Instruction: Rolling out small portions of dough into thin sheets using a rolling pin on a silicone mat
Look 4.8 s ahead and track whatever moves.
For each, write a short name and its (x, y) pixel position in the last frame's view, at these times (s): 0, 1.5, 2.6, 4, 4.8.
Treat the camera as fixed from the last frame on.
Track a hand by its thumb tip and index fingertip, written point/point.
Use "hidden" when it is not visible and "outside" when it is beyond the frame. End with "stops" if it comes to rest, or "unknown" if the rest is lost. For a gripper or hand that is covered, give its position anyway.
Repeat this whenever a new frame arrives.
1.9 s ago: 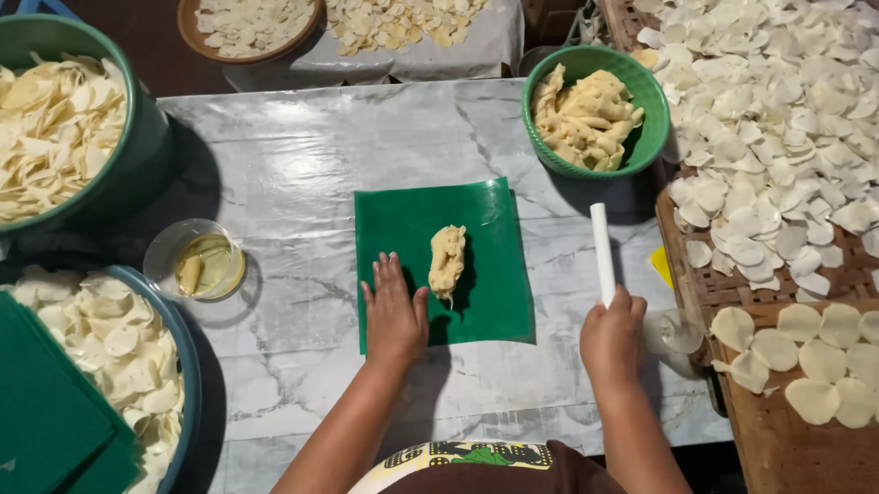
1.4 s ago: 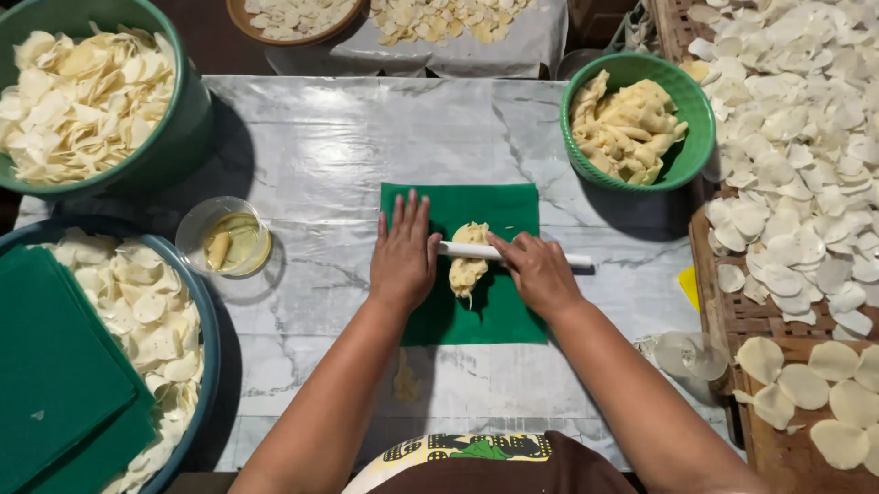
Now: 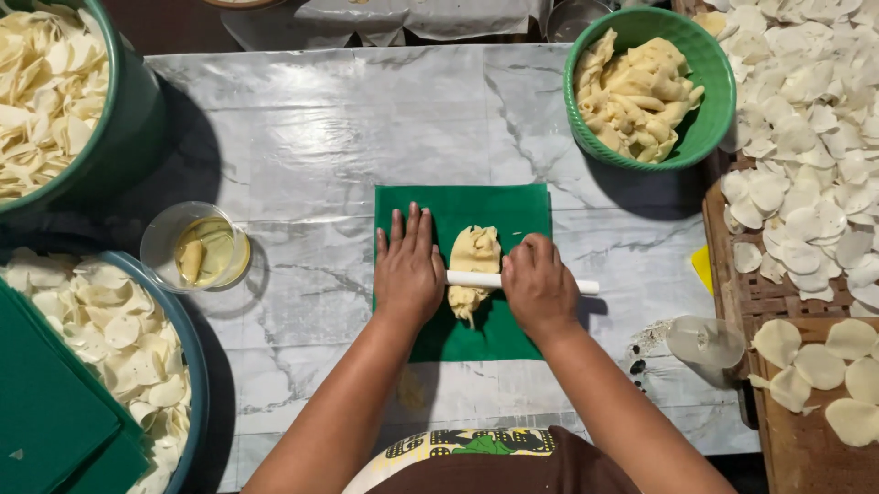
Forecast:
white rolling pin: (497, 281) (509, 257) (490, 265) (492, 251) (475, 245)
portion of pale yellow dough: (474, 272) (478, 259) (475, 251) (482, 243) (472, 260)
left hand: (436, 252)/(427, 213) (402, 262)/(404, 224) (453, 235)/(437, 190) (452, 225)/(437, 187) (425, 233)/(406, 193)
right hand: (505, 262)/(518, 263) (533, 236)/(542, 254) (499, 237)/(531, 199) (508, 240)/(537, 206) (492, 250)/(506, 204)

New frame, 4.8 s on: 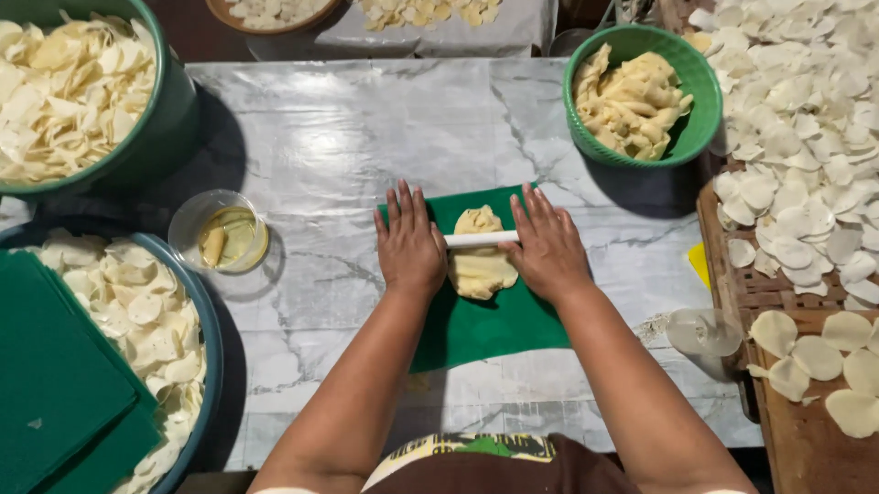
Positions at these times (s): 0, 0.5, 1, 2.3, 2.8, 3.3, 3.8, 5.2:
white rolling pin: (483, 239) (476, 229) (469, 201) (490, 231) (492, 235) (487, 236) (486, 259) (491, 265)
green silicone mat: (478, 274) (475, 269) (461, 221) (486, 240) (482, 245) (481, 261) stops
portion of pale yellow dough: (481, 254) (478, 245) (470, 193) (492, 214) (489, 224) (489, 242) (489, 245) (493, 232)
left hand: (435, 228)/(417, 189) (444, 192)/(417, 158) (442, 218)/(425, 179) (458, 208)/(443, 175) (460, 199)/(436, 165) (455, 212)/(438, 172) (453, 235)/(435, 193) (454, 251)/(444, 219)
right hand: (500, 244)/(514, 199) (492, 211)/(519, 176) (485, 214)/(516, 173) (508, 223)/(536, 189) (508, 210)/(543, 180) (513, 227)/(539, 193) (515, 251)/(533, 210) (519, 266)/(538, 233)

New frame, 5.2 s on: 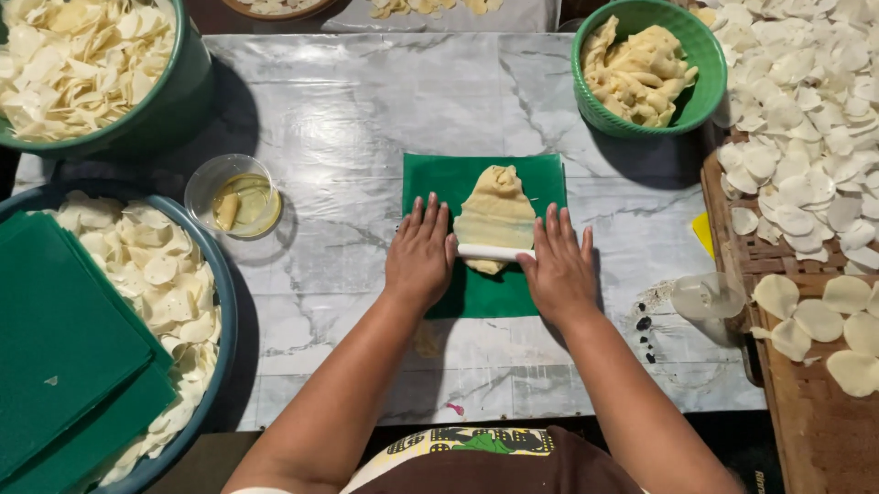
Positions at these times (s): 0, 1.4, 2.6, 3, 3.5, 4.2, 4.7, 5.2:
white rolling pin: (492, 252) (484, 230) (498, 283) (498, 275) (494, 267) (489, 246) (493, 256) (493, 266)
left hand: (455, 238)/(446, 207) (447, 182)/(422, 145) (477, 294)/(456, 252) (468, 265)/(462, 232) (456, 260)/(446, 220) (457, 217)/(444, 186) (456, 219)/(435, 187) (455, 234)/(442, 200)
right hand: (519, 253)/(538, 221) (500, 197)/(525, 160) (541, 294)/(536, 276) (545, 285)/(534, 266) (519, 274)/(538, 233) (511, 226)/(536, 190) (524, 217)/(543, 188) (522, 249)/(547, 213)

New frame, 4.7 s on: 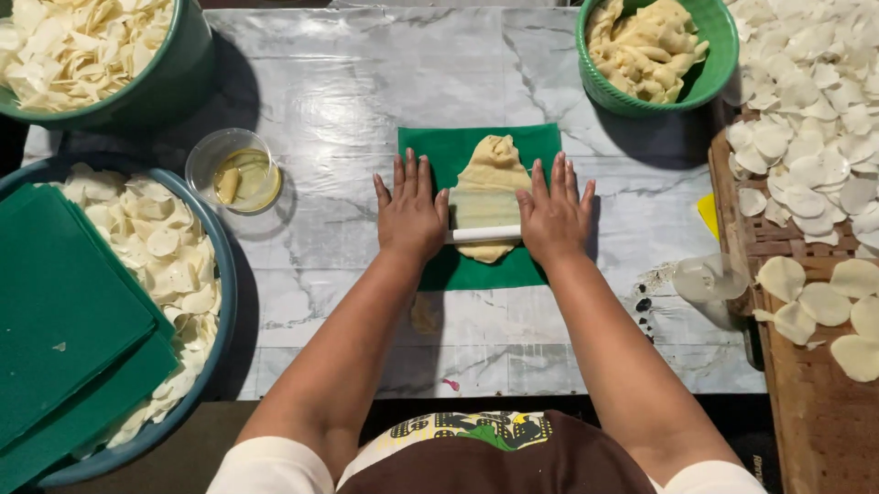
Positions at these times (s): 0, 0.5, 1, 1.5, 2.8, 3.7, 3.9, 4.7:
white rolling pin: (485, 233) (485, 243) (489, 265) (484, 259) (487, 250) (482, 223) (483, 206) (478, 194)
green silicone mat: (483, 207) (483, 207) (483, 207) (483, 207) (483, 207) (483, 207) (483, 207) (475, 223)
portion of pale yellow dough: (490, 199) (489, 208) (492, 215) (492, 211) (495, 221) (487, 236) stops
left hand: (446, 194)/(425, 161) (445, 210)/(432, 174) (450, 233)/(436, 194) (448, 215)/(432, 177) (462, 247)/(444, 210) (439, 223)/(438, 204) (447, 213)/(437, 198) (444, 156)/(425, 119)
right hand: (518, 193)/(537, 163) (514, 226)/(541, 189) (527, 277)/(534, 264) (514, 242)/(537, 208) (504, 261)/(538, 217) (536, 241)/(526, 222) (531, 215)/(526, 181) (495, 182)/(533, 140)

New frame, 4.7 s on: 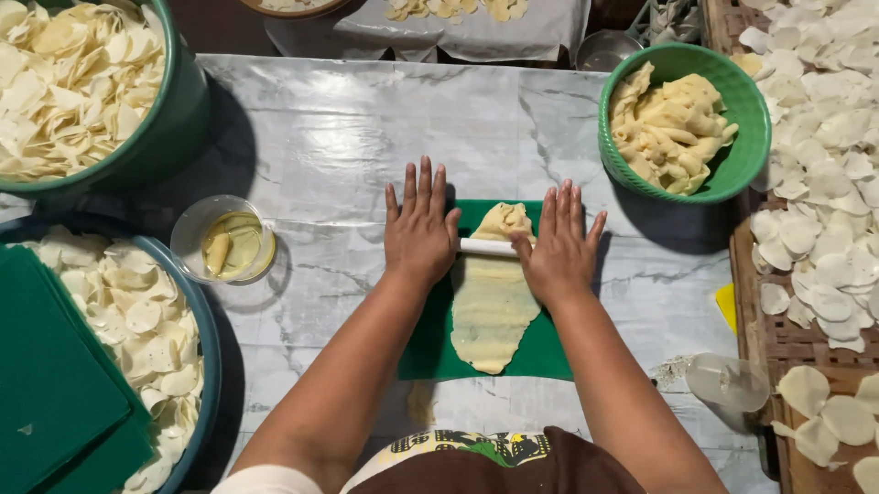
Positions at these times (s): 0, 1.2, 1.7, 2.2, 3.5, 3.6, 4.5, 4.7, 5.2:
white rolling pin: (492, 247) (500, 241) (499, 249) (499, 234) (495, 236) (499, 229) (492, 233) (493, 231) (498, 267)
green silicone mat: (489, 288) (494, 285) (493, 288) (493, 288) (488, 305) (490, 306) (487, 307) (487, 309) (482, 352)
portion of pale yellow dough: (496, 288) (496, 285) (496, 288) (496, 287) (493, 299) (493, 302) (490, 299) (490, 300) (488, 339)
left hand: (460, 209)/(441, 169) (462, 223)/(451, 187) (465, 223)/(448, 184) (461, 213)/(454, 175) (474, 176)/(449, 142) (476, 175)/(450, 139) (468, 193)/(455, 154) (471, 178)/(451, 138) (468, 227)/(453, 184)
right hand: (509, 235)/(551, 193) (521, 250)/(555, 208) (534, 267)/(534, 245) (523, 253)/(547, 209) (536, 250)/(533, 234) (544, 246)/(540, 229) (516, 232)/(550, 196) (515, 217)/(551, 180) (515, 270)/(551, 226)

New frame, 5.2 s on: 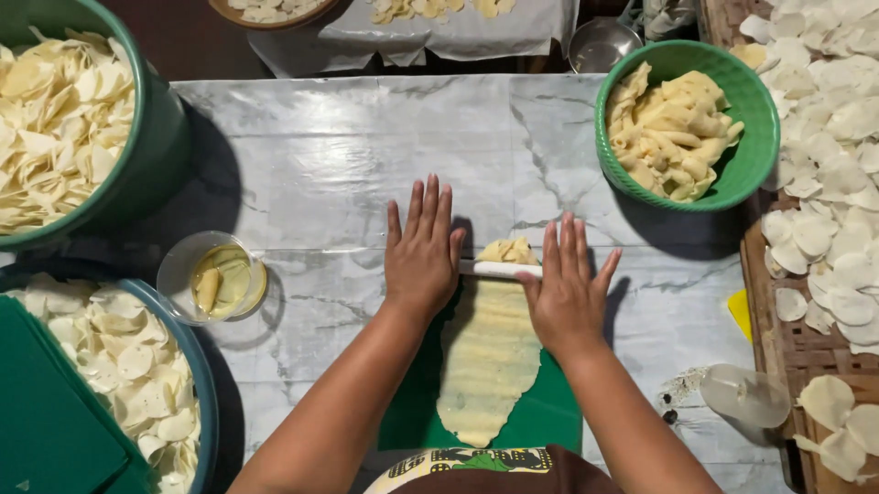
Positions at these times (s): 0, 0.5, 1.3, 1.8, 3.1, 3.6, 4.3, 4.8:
white rolling pin: (497, 270) (484, 251) (489, 286) (497, 267) (494, 238) (493, 234) (492, 225) (538, 261)
green silicone mat: (486, 357) (488, 332) (491, 328) (495, 336) (500, 332) (500, 332) (494, 315) (494, 317)
portion of pale yellow dough: (492, 343) (495, 316) (497, 313) (500, 320) stops
small scrap of dough: hidden hidden hidden hidden (532, 209) (561, 296) (555, 291) (555, 291)
left hand: (464, 231)/(447, 188) (451, 303)/(445, 255) (457, 250)/(443, 209) (463, 253)/(447, 207) (456, 189)/(439, 150) (465, 186)/(437, 150) (446, 315)/(423, 280) (423, 314)/(409, 280)
right hand: (515, 272)/(550, 226) (527, 258)/(531, 232) (509, 279)/(541, 234) (524, 275)/(556, 232) (541, 206)/(537, 190) (580, 306)/(575, 285) (568, 243)/(561, 226) (607, 302)/(606, 277)

